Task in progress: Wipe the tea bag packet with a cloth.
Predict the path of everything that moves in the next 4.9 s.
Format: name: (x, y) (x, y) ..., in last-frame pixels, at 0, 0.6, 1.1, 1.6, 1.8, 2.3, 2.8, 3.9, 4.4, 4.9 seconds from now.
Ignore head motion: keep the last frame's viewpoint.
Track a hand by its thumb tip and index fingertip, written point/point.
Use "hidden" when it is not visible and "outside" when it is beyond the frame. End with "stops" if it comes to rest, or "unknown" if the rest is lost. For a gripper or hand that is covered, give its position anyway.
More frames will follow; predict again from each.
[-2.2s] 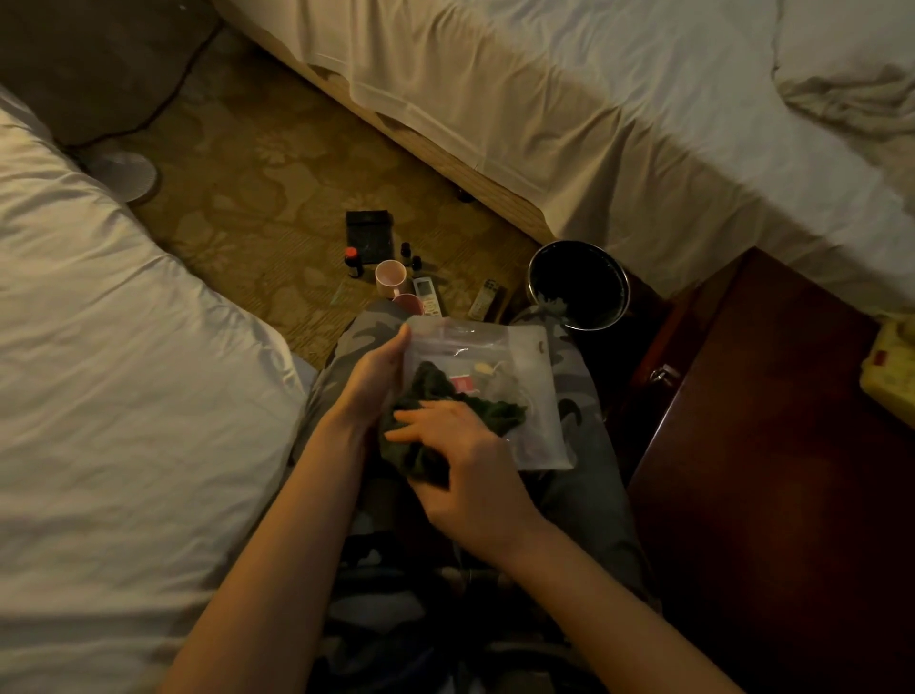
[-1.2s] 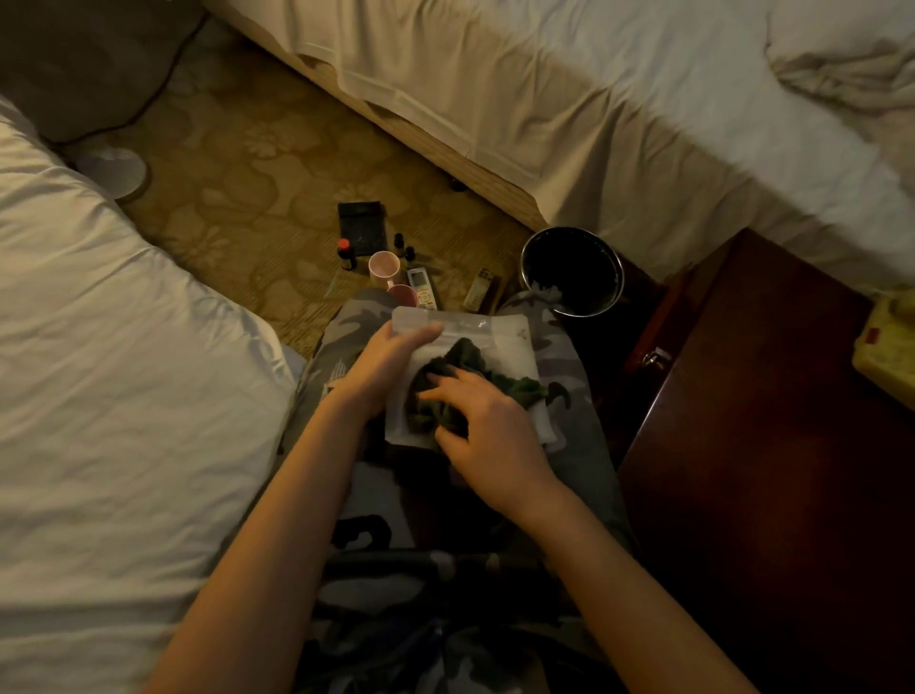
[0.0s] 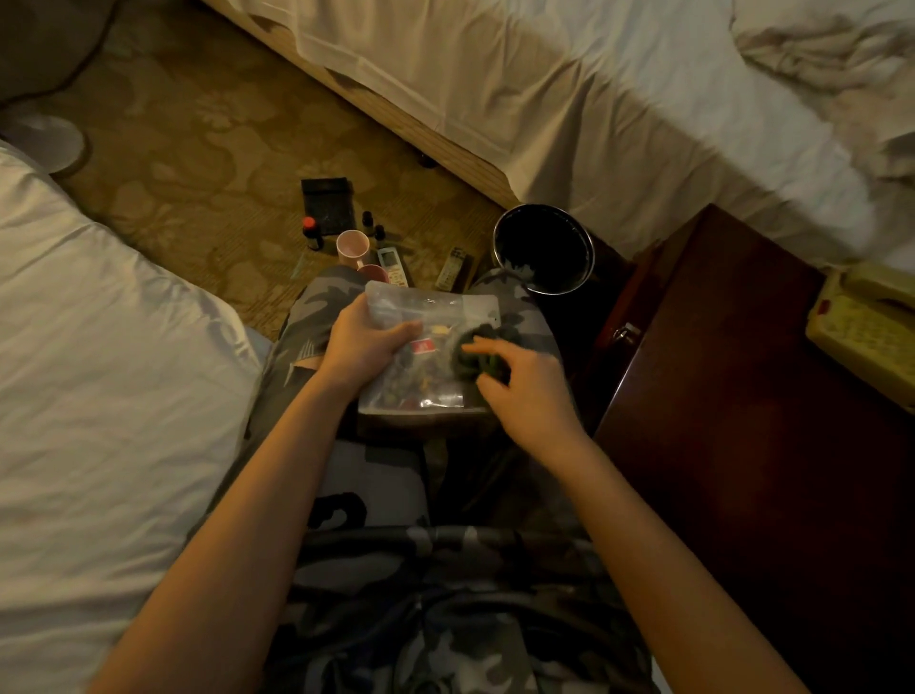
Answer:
translucent tea bag packet: (430, 361) (441, 366) (445, 351) (447, 301) (440, 304) (479, 320) (444, 316) (449, 318) (434, 312) (450, 332)
dark green cloth: (483, 355) (562, 360) (551, 316) (538, 255) (526, 261) (418, 270) (488, 290) (522, 309) (545, 269) (443, 409)
left hand: (422, 320)/(405, 297) (412, 318)/(403, 300) (371, 279)/(428, 299) (374, 274)/(411, 284) (375, 273)/(403, 293) (410, 327)/(418, 296) (381, 290)/(416, 298) (377, 280)/(409, 296) (338, 285)/(403, 291) (440, 323)/(424, 343)
right hand: (477, 372)/(461, 340) (559, 357)/(553, 327) (507, 322)/(534, 288) (502, 249)/(520, 251) (497, 259)/(520, 244) (363, 321)/(357, 261) (463, 313)/(470, 288) (504, 325)/(515, 296) (504, 298)/(538, 252) (450, 410)/(420, 396)

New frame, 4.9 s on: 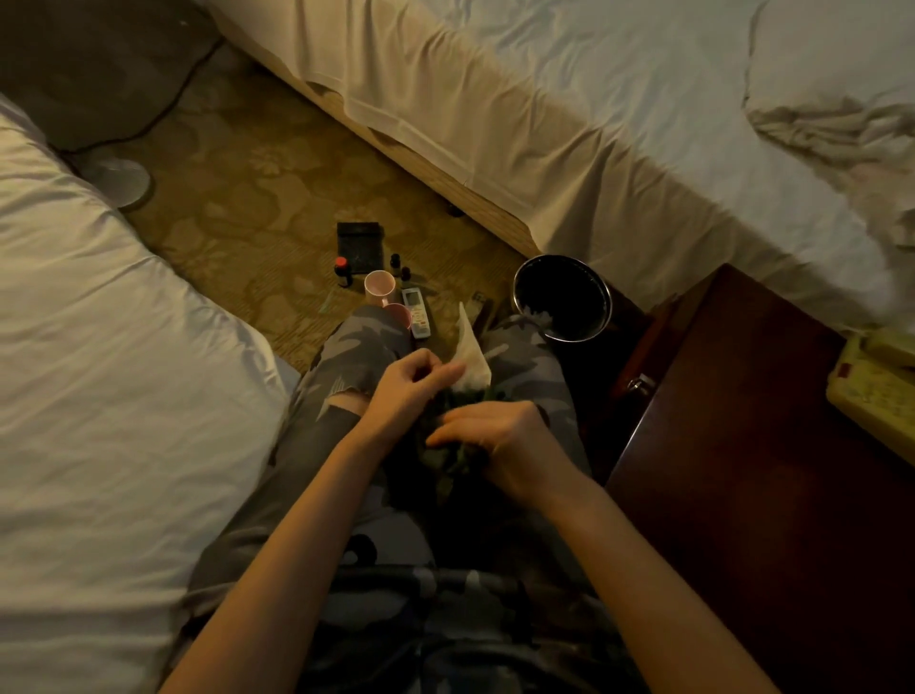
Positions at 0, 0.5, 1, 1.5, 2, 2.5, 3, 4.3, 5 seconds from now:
translucent tea bag packet: (466, 372) (471, 384) (451, 396) (463, 360) (464, 392) (460, 376) (416, 357) (433, 381) (414, 391)
dark green cloth: (455, 446) (515, 349) (461, 334) (469, 405) (457, 323) (451, 461) (519, 368) (509, 383) (445, 386)
left hand: (457, 363)/(441, 381) (456, 379)/(472, 380) (448, 368)/(469, 356) (443, 365)/(444, 375) (444, 363)/(466, 354) (433, 355)/(440, 365) (382, 332)/(399, 319) (394, 328)/(392, 334) (387, 333)/(411, 341)
right hand: (461, 448)/(434, 433) (488, 360)/(513, 331) (456, 355)/(462, 317) (462, 457)/(458, 402) (472, 334)/(455, 300) (480, 469)/(442, 443) (506, 365)/(523, 331) (499, 401)/(512, 355) (441, 411)/(442, 383)

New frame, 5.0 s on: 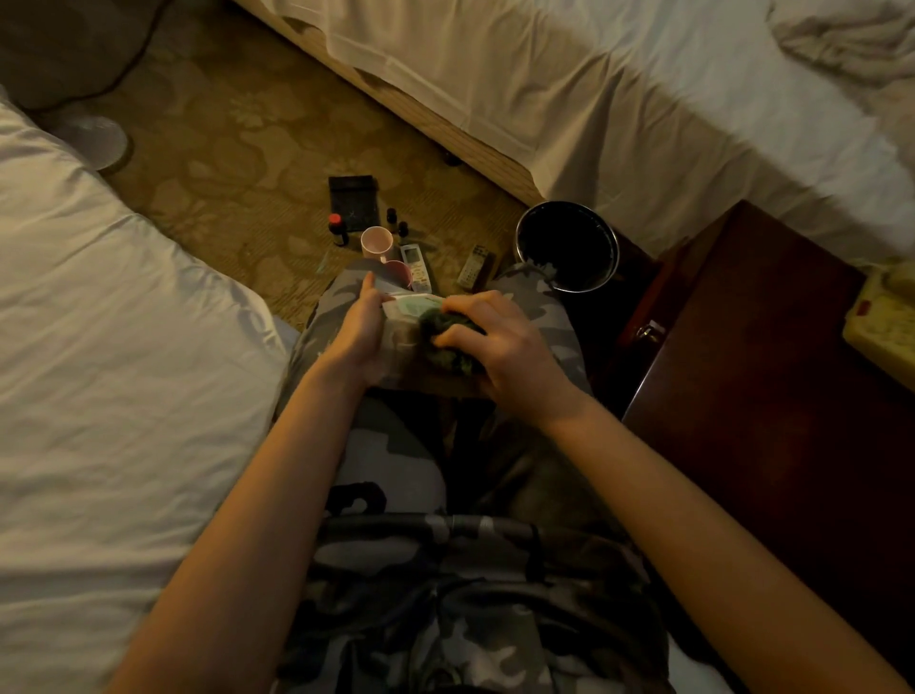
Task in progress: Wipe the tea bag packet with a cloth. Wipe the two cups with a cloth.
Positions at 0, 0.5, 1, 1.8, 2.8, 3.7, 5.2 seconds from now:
translucent tea bag packet: (417, 343) (443, 328) (485, 353) (801, 419) outside outside outside
dark green cloth: (449, 338) (567, 357) (623, 411) (889, 554) outside (702, 290) (444, 316)
left hand: (386, 286)/(412, 295) (373, 279)/(401, 291) (456, 339)/(484, 308) (790, 412)/(792, 355) (735, 456)/(730, 452) (599, 257)/(614, 258) (411, 293)/(379, 262)
right hand: (446, 363)/(445, 334) (587, 357)/(556, 334) (585, 329)/(559, 354) outside/(901, 513) outside (719, 251)/(712, 250) (462, 302)/(463, 319)

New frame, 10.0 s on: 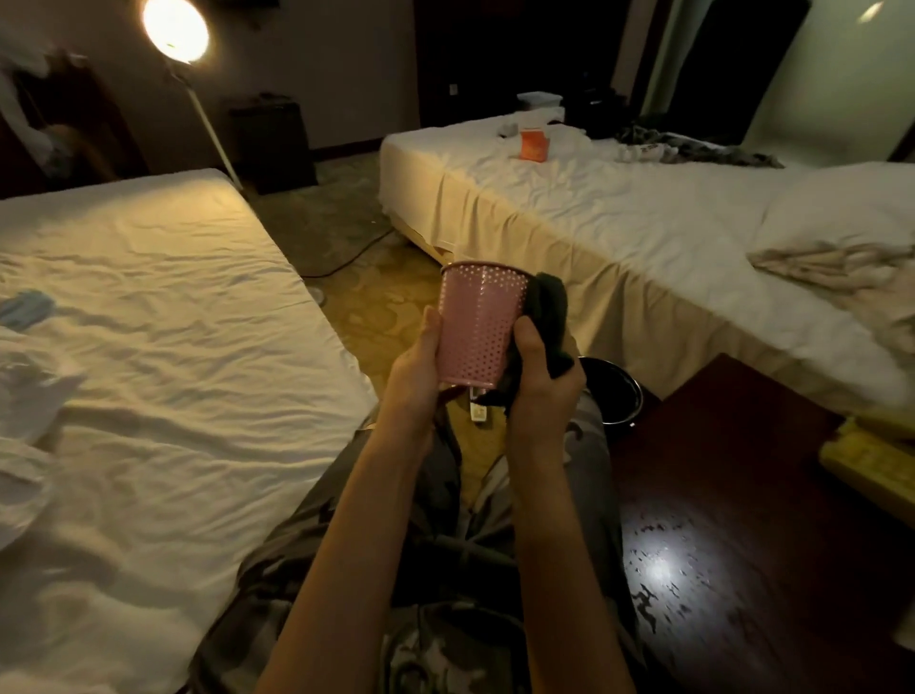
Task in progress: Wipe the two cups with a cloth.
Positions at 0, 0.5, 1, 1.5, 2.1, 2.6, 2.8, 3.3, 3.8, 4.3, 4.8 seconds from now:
dark green cloth: (545, 322) (558, 330) (535, 328) (572, 332) (572, 334) (576, 327) (576, 334) (562, 352) (481, 357) (490, 365) (549, 395)
pink perforated cup: (479, 326) (490, 348) (477, 344) (504, 342) (503, 342) (503, 335) (507, 348) (462, 347) (430, 337) (427, 355) (445, 337)
left hand: (427, 306)/(461, 322) (461, 320)/(496, 333) (505, 323)/(492, 323) (461, 306)/(494, 316) (475, 315)/(483, 322) (481, 319)/(505, 326) (472, 323)/(501, 325) (433, 308)/(453, 326) (418, 301)/(436, 335) (424, 327)/(421, 355) (494, 350)/(395, 302)
right hand: (510, 318)/(520, 306) (534, 337)/(534, 311) (505, 329)/(531, 283) (541, 334)/(555, 297) (543, 335)/(547, 310) (547, 334)/(551, 318) (547, 337)/(552, 312) (554, 343)/(569, 325) (467, 361)/(476, 313) (479, 369)/(479, 338) (569, 369)/(549, 351)

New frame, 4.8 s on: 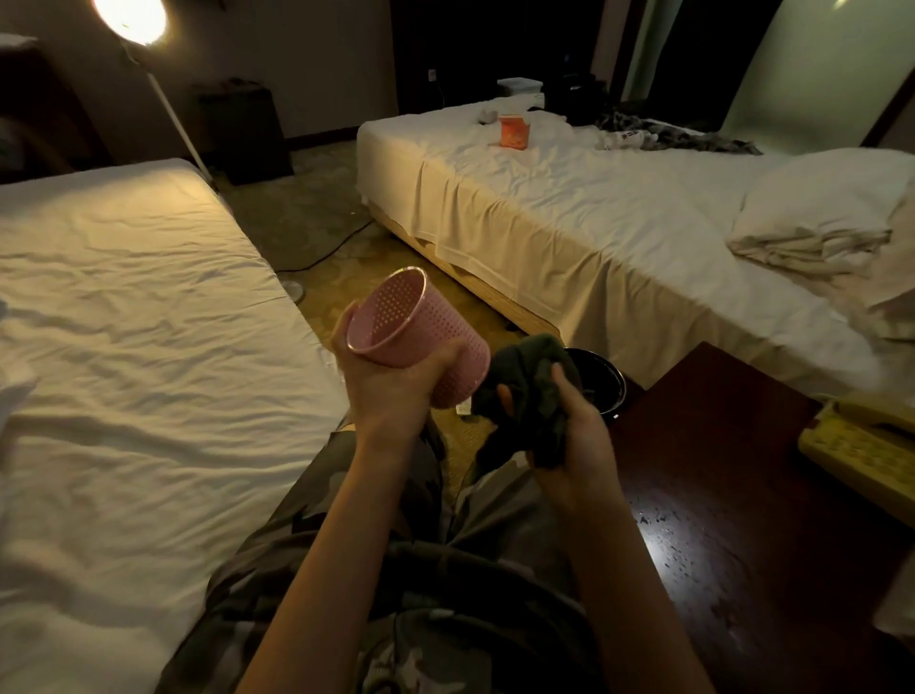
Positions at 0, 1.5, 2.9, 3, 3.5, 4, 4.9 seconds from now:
dark green cloth: (529, 393) hidden (455, 373) (467, 372) (445, 343) hidden hidden
pink perforated cup: (419, 336) (497, 431) (440, 383) (440, 384) (423, 351) (433, 389) (432, 366)
left hand: (470, 349)/(365, 300) (518, 444)/(499, 349) (389, 351)/(416, 339) (392, 349)/(416, 335) (368, 336)/(395, 315) (391, 336)/(401, 323) (407, 351)/(381, 301)
right hand: (549, 366)/(528, 348) (529, 477)/(492, 441) (429, 503)/(411, 393) (416, 485)/(397, 395) (430, 410)/(401, 384) (414, 464)/(405, 384) (423, 428)/(418, 364)

